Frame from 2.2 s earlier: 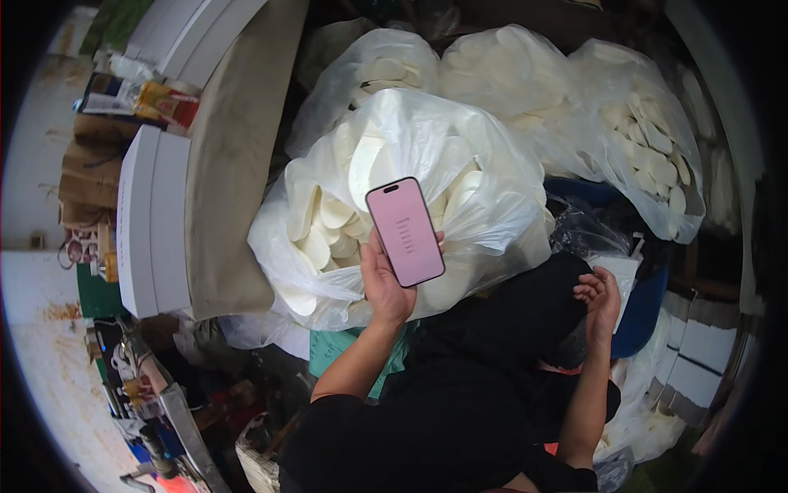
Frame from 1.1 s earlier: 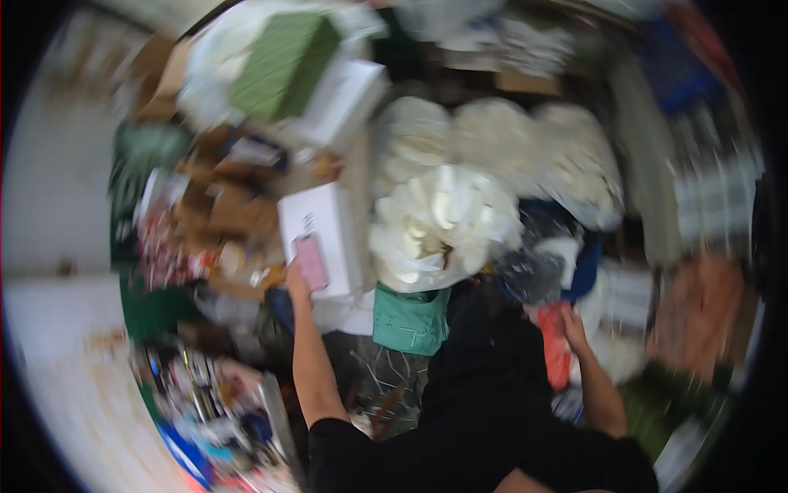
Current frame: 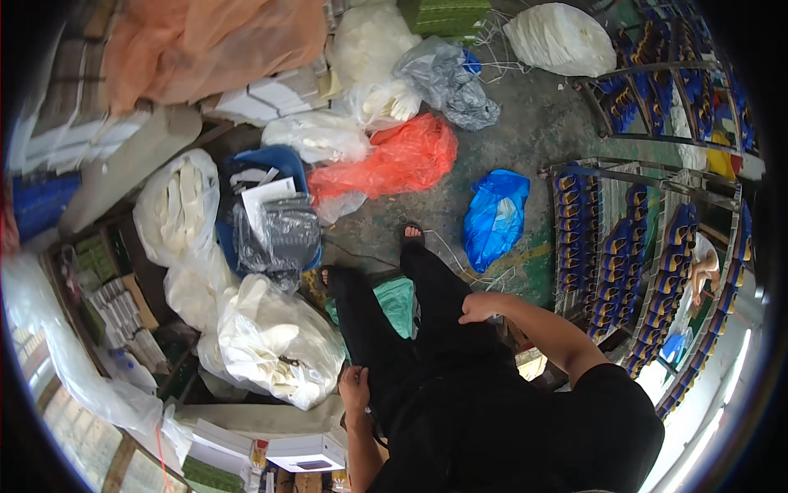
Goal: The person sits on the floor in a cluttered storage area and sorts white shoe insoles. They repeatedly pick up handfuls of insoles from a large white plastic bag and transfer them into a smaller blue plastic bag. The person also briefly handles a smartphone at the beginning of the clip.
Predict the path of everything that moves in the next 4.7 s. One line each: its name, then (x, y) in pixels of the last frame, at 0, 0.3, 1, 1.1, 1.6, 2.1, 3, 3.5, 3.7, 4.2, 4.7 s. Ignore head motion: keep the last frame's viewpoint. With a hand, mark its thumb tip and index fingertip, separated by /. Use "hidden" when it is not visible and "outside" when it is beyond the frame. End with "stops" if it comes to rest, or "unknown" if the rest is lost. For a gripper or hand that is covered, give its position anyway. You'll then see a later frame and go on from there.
gray-blue plastic bag: (449, 80) (449, 80) (441, 79) (449, 86) (449, 133) (456, 92) (456, 92) (453, 96) (464, 86) (350, 165) (289, 304)
small white bag of insoles: (315, 136) (315, 136) (315, 136) (315, 136) (315, 136) (329, 143) (324, 153) (302, 162) stops
left hand: (366, 370)/(360, 366) (390, 345)/(380, 360) (373, 141)/(370, 127) (359, 123)/(360, 115) (321, 158)/(309, 135) (309, 167)/(302, 166) (273, 137)/(276, 129) (305, 236)/(280, 236) (303, 227)/(281, 230) (339, 287)/(313, 285) (303, 366)/(299, 353)
right hand: (461, 321)/(473, 317) (460, 220)/(465, 211) (454, 91)/(455, 92) (465, 114)/(464, 113) (424, 162)/(417, 162) (341, 104)/(333, 98) (354, 121)/(328, 116) (446, 97)/(452, 71) (452, 90)/(459, 81) (377, 244)/(366, 224) (291, 354)/(269, 333)

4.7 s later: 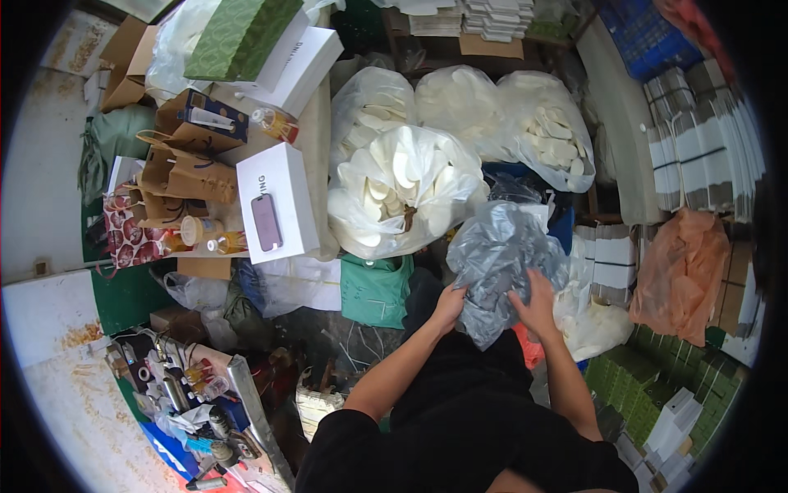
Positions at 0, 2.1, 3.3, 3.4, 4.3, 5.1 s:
gray-blue plastic bag: (502, 265) (434, 269) (451, 303) (453, 304) (440, 269) (453, 343)
left hand: (468, 282)/(478, 278) (405, 317)/(404, 297) (413, 323)/(416, 313) (412, 323)/(414, 314) (426, 317)/(425, 310) (493, 405)/(481, 409)
right hand: (512, 294)/(528, 273) (484, 156)/(487, 151) (444, 96)/(448, 80) (444, 108)/(447, 93) (480, 240)/(465, 221) (452, 269)/(437, 264)

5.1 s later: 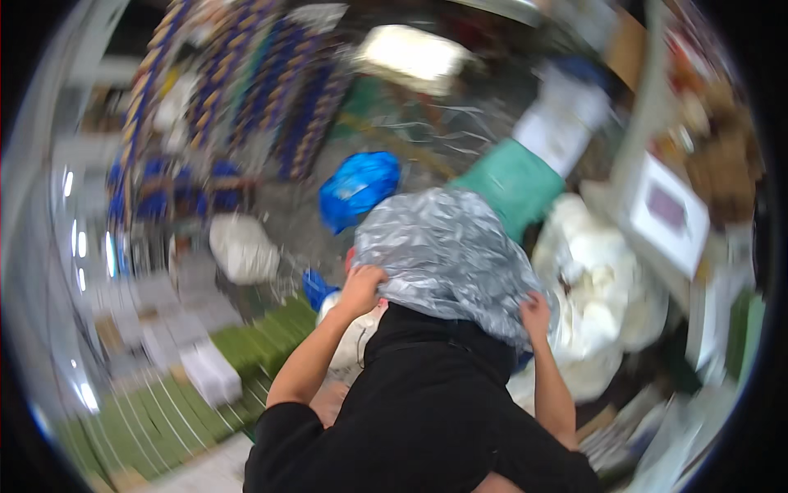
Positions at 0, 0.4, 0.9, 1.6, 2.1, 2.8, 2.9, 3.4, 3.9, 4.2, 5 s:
gray-blue plastic bag: (446, 259) (366, 292) (241, 310) (232, 299) (219, 279) (230, 286) (230, 285) (222, 281) (222, 275) (219, 278) (216, 288)
large white bag of insoles: (244, 248) (244, 248) (244, 248) (244, 248) (248, 264) (256, 266) stops
left hand: (375, 292)/(378, 280) (342, 345)/(340, 335) (260, 325)/(252, 323) (241, 303)/(247, 308) (227, 277)/(226, 274) (239, 286)/(239, 279) (239, 285)/(239, 279) (230, 261)/(235, 260) (224, 256)/(227, 254) (223, 263)/(226, 262) (222, 269)/(228, 269)
right hand: (518, 306)/(528, 294) (470, 267)/(472, 274) (248, 292)/(253, 288) (239, 269)/(237, 266) (231, 270)/(231, 268) (234, 268)/(233, 266) (233, 268)/(232, 266) (222, 268)/(222, 268) (223, 256)/(226, 258) (219, 258)/(221, 259) (221, 263)/(222, 265)

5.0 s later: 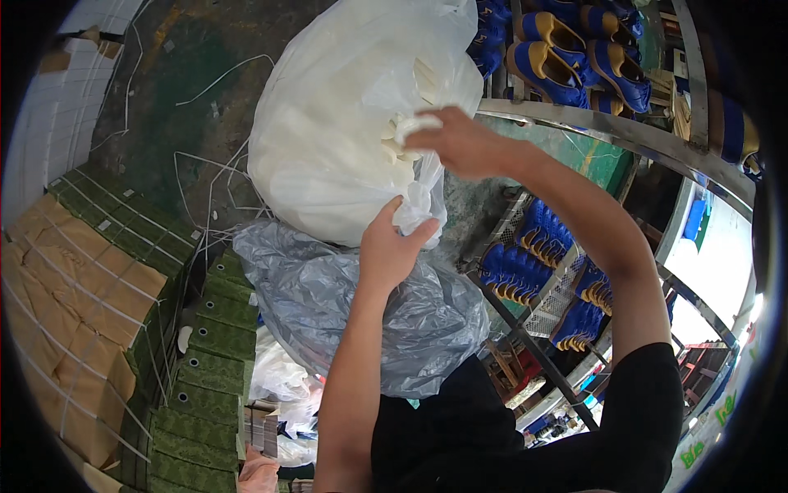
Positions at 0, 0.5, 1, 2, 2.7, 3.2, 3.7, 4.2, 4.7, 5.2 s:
gray-blue plastic bag: (376, 314) (381, 284) (410, 281) (382, 299) (382, 299) (382, 299) (382, 299) (382, 299) (356, 326) (360, 375)
large white bag of insoles: (359, 123) (378, 100) (377, 102) (399, 127) (400, 114) (375, 126) (385, 133) (361, 126) stops
left hand: (429, 222)/(406, 202) (458, 154)/(445, 166) (457, 156)/(448, 174) (294, 274)/(284, 268) (426, 180)/(402, 187) (156, 159)/(144, 174) (357, 205)/(344, 189) (253, 204)/(246, 193) (234, 276)/(209, 266) (328, 338)/(273, 360)
right hand: (437, 150)/(423, 143) (456, 137)/(448, 130) (445, 94)/(439, 82) (491, 117)/(489, 89) (424, 167)/(433, 154) (456, 169)/(470, 151) (398, 211)/(400, 193) (362, 264)/(345, 245) (367, 297)/(358, 280) (305, 297)/(287, 296)

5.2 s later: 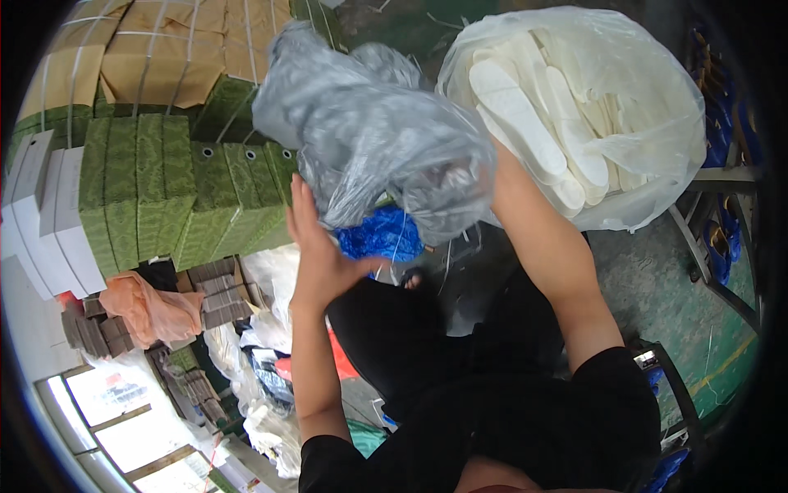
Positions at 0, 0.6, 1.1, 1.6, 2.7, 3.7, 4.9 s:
gray-blue plastic bag: (376, 142) (404, 196) (395, 201) (434, 218) (408, 210) stops
left hand: (376, 247)/(303, 173) (381, 158)/(378, 143) (417, 225)/(422, 207) (439, 175)/(442, 174) (497, 157)/(477, 131) (512, 150)/(488, 117) (525, 137)/(488, 110)
right hand: (412, 141)/(395, 127) (453, 252)/(457, 221) (435, 254)/(422, 235) (477, 255)/(476, 243) (537, 151)/(543, 109) (539, 130)/(551, 106) (529, 135)/(549, 119)

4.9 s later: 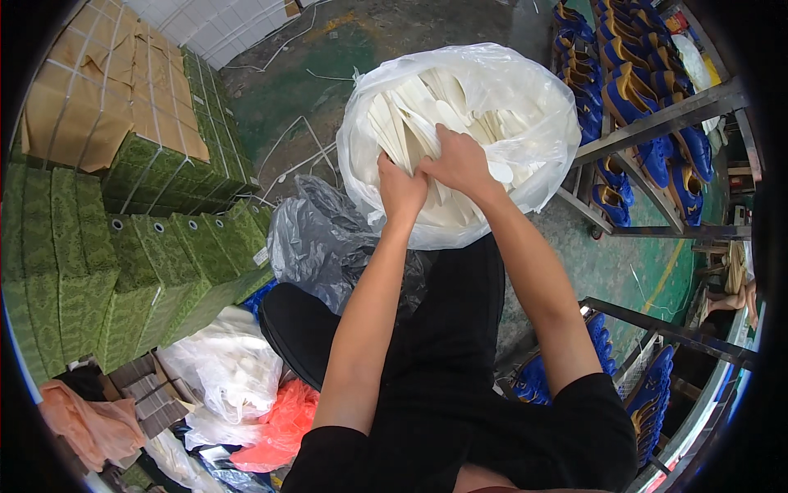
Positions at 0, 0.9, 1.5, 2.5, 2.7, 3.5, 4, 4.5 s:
gray-blue plastic bag: (335, 246) (339, 268) (316, 261) (321, 251) stops
bundle of white insoles: (421, 148) (439, 210) (357, 254) (332, 244) stops
bundle of white insoles: hidden hidden (460, 129) (453, 127) (463, 139) (452, 335) (456, 326) (431, 316)
left hand: (423, 167)/(385, 150) (339, 290)/(343, 283) (298, 282)/(273, 263) (367, 265)/(362, 252) (350, 257)/(349, 246) (438, 268)/(440, 265) (448, 289)/(437, 262) (376, 260)/(376, 250)
right hand: (428, 163)/(443, 147) (444, 223)/(466, 160) (355, 261)/(374, 241) (452, 143)/(470, 104) (466, 148)/(481, 110) (484, 299)/(431, 310) (476, 275)/(414, 289) (439, 284)/(410, 293)

